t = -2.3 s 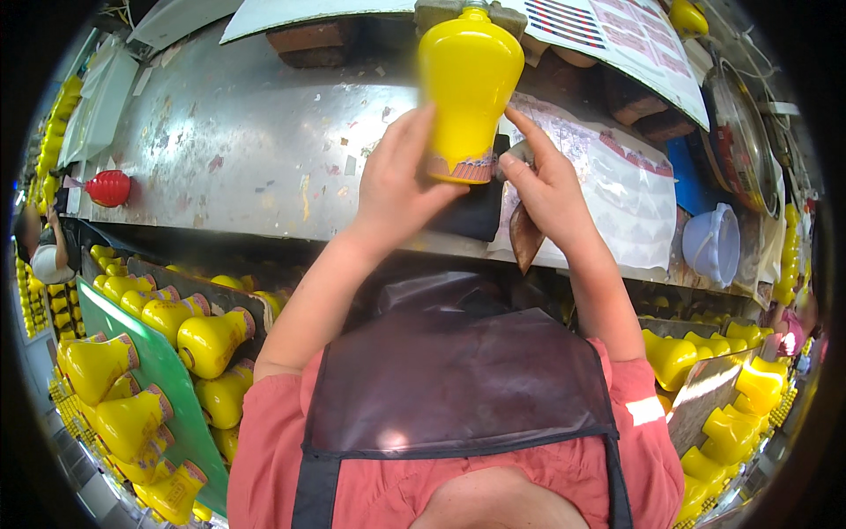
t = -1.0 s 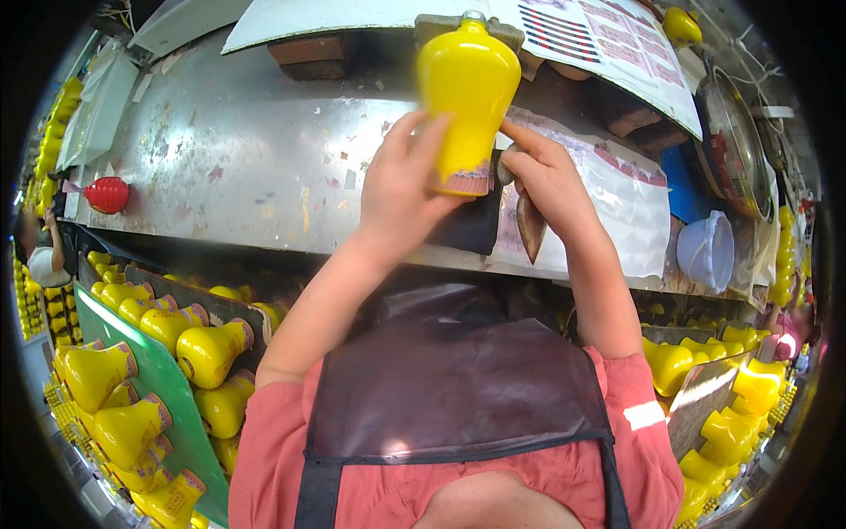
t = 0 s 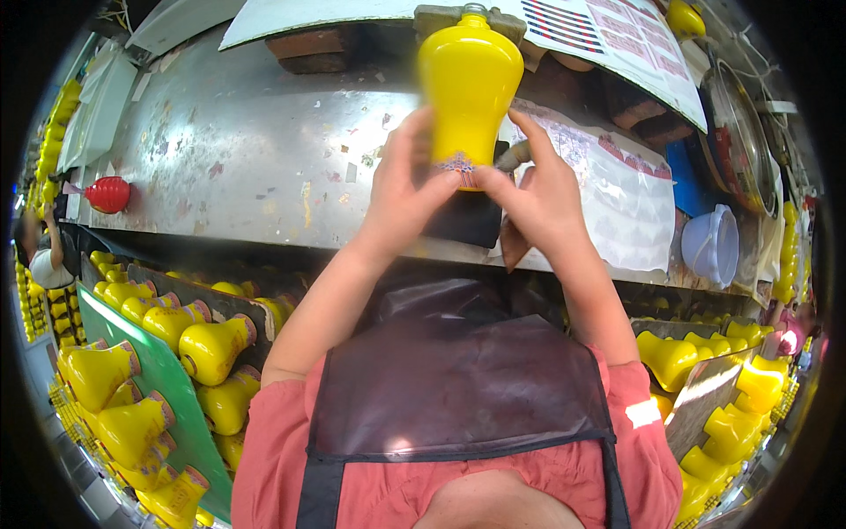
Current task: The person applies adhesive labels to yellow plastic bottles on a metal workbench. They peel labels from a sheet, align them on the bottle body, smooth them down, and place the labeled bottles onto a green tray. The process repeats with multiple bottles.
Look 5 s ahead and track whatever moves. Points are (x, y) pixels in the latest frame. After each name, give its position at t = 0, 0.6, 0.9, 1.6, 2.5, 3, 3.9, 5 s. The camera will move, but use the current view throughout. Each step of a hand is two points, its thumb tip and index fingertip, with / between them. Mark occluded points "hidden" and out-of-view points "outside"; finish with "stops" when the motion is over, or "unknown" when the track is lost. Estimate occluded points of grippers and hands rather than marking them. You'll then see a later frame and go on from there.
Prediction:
brown flat scraper: (513, 243) (480, 131) (524, 140) (500, 239) (495, 234) (500, 229) (499, 245) (519, 244)
left hand: (458, 178)/(428, 113) (460, 182)/(429, 107) (467, 194)/(452, 117) (452, 171)/(427, 115) (457, 170)/(430, 108) (470, 188)/(447, 109) (466, 190)/(434, 112) (452, 176)/(430, 116)
right hand: (494, 169)/(512, 125) (494, 150)/(491, 123) (543, 139)/(541, 108) (485, 168)/(500, 124) (478, 174)/(500, 125) (490, 168)/(498, 123) (473, 170)/(486, 142) (499, 169)/(495, 135)

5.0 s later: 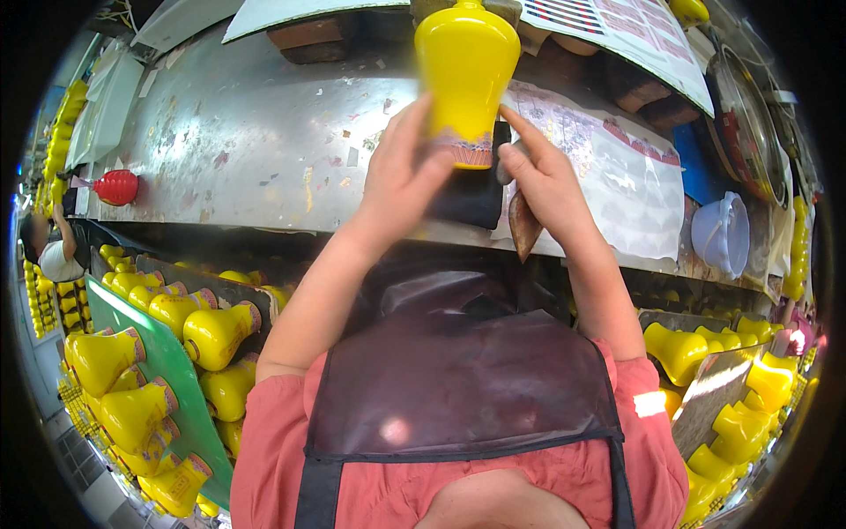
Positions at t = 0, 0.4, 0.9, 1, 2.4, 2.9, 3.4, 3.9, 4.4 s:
brown flat scraper: (522, 226) (509, 224) (510, 226) (510, 226) (518, 213) (485, 134) (459, 132) (498, 156) (455, 140)
left hand: (451, 157)/(429, 98) (446, 142)/(426, 94) (448, 144)/(426, 94) (450, 143)/(426, 94) (465, 160)/(429, 92) (466, 159)/(426, 93) (472, 165)/(434, 99) (461, 165)/(431, 101) (457, 161)/(425, 96)
right hand: (499, 150)/(496, 117) (480, 152)/(487, 110) (478, 152)/(485, 111) (478, 152)/(487, 109) (502, 135)/(490, 118) (491, 142)/(484, 111) (481, 142)/(474, 119) (510, 161)/(512, 130) (473, 156)/(466, 130)

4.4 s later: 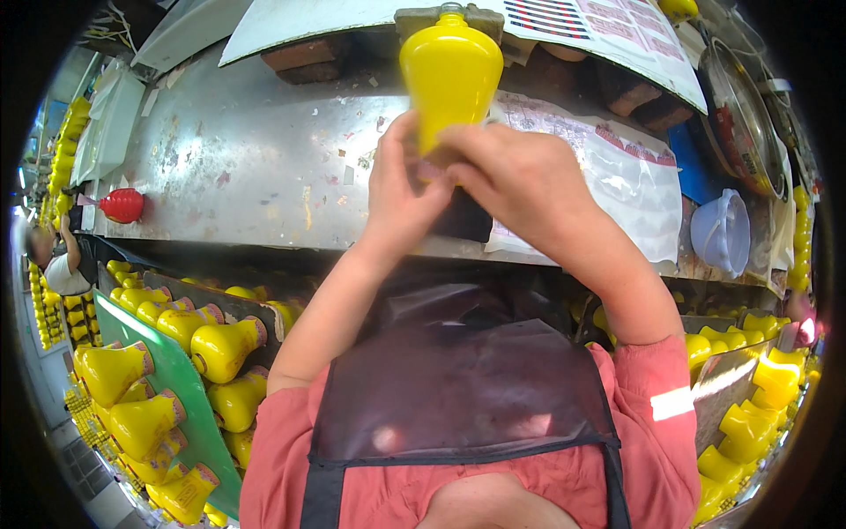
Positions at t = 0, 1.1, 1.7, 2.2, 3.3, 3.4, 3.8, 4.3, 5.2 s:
brown flat scraper: (443, 157) (477, 170) (488, 198) (493, 203) (473, 199) (477, 187) (455, 146) (468, 137) (480, 137)
left hand: (449, 176)/(415, 114) (448, 174)/(416, 99) (446, 171)/(429, 95) (439, 173)/(426, 95) (456, 174)/(426, 98) (458, 173)/(426, 95) (464, 171)/(432, 93) (460, 179)/(422, 99) (440, 162)/(405, 100)
right hand: (461, 172)/(452, 148) (484, 161)/(488, 138) (492, 178)/(499, 157) (497, 177)/(499, 164) (482, 186)/(480, 166) (488, 169)/(488, 149) (471, 160)/(464, 143) (491, 138)/(485, 113) (491, 126)/(492, 93)

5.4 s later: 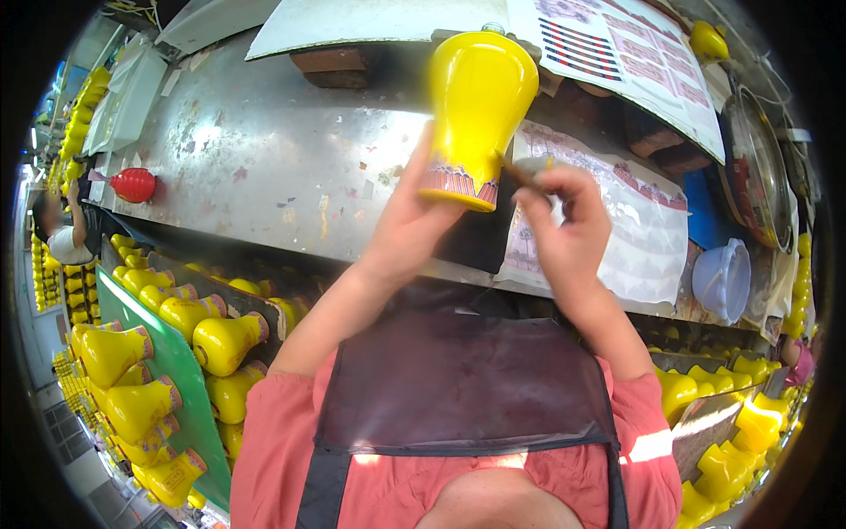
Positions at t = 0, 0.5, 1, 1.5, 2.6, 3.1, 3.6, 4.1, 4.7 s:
brown flat scraper: (517, 173) hidden hidden hidden hidden hidden (618, 134) (663, 165) (668, 164)
left hand: (469, 196)/(435, 121) (476, 203)/(448, 125) (465, 196)/(460, 140) (462, 199)/(456, 140) (438, 159)/(440, 120) (455, 121)/(429, 70) (472, 138)/(450, 86) (466, 148)/(446, 92) (468, 131)/(459, 86)
right hand: (511, 197)/(529, 180) (515, 220)/(520, 206) (500, 238)/(482, 225) (472, 232)/(458, 211) (463, 236)/(453, 224) (471, 196)/(469, 173) (641, 91)/(633, 85) (668, 126)/(667, 102) (664, 120)/(665, 108)

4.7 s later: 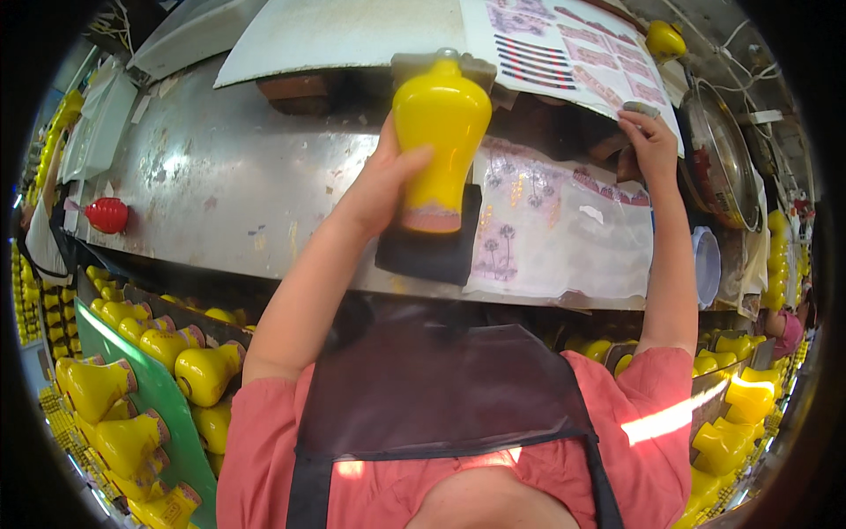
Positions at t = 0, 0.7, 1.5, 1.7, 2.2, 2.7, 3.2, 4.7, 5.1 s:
brown flat scraper: (628, 164) (614, 144) (549, 166) (532, 172) (485, 190) (494, 195) (490, 239) (479, 247) (486, 249)
pink label with Chinese characters: (601, 89) (552, 107) (446, 135) (442, 127) (443, 139) (447, 136) stops
left hand: (429, 151)/(419, 107) (443, 159)/(421, 103) (446, 112)/(420, 81) (440, 137)/(395, 96) (448, 169)/(396, 109) (460, 186)/(403, 112) (414, 169)/(389, 116) (436, 175)/(401, 117) (428, 170)/(390, 115)
right hand: (621, 122)/(623, 110) (565, 72)/(569, 84) (443, 226)/(436, 214) (465, 201)/(435, 162) (461, 120)/(445, 83) (471, 126)/(449, 83) (475, 168)/(505, 109) (460, 176)/(503, 119) (467, 173)/(504, 120)

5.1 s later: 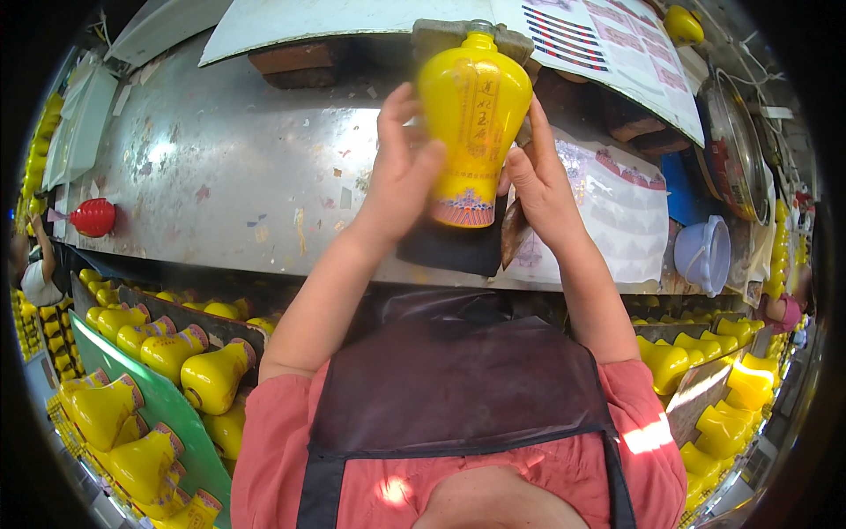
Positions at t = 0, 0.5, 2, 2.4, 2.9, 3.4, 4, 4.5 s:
brown flat scraper: (513, 235) (505, 233) (529, 180) (540, 178) (533, 82) (525, 214) (518, 226) (514, 161)
left hand: (453, 151)/(405, 88) (465, 159)/(416, 90) (490, 145)/(475, 74) (489, 144)/(467, 70) (445, 125)/(420, 64) (443, 159)/(415, 94) (433, 160)/(417, 99) (443, 158)/(418, 100)
right hand: (494, 154)/(530, 96) (488, 160)/(527, 99) (495, 118)/(485, 67) (508, 94)/(503, 57) (534, 101)/(523, 80) (516, 154)/(519, 129) (492, 166)/(502, 111) (525, 149)/(528, 126)

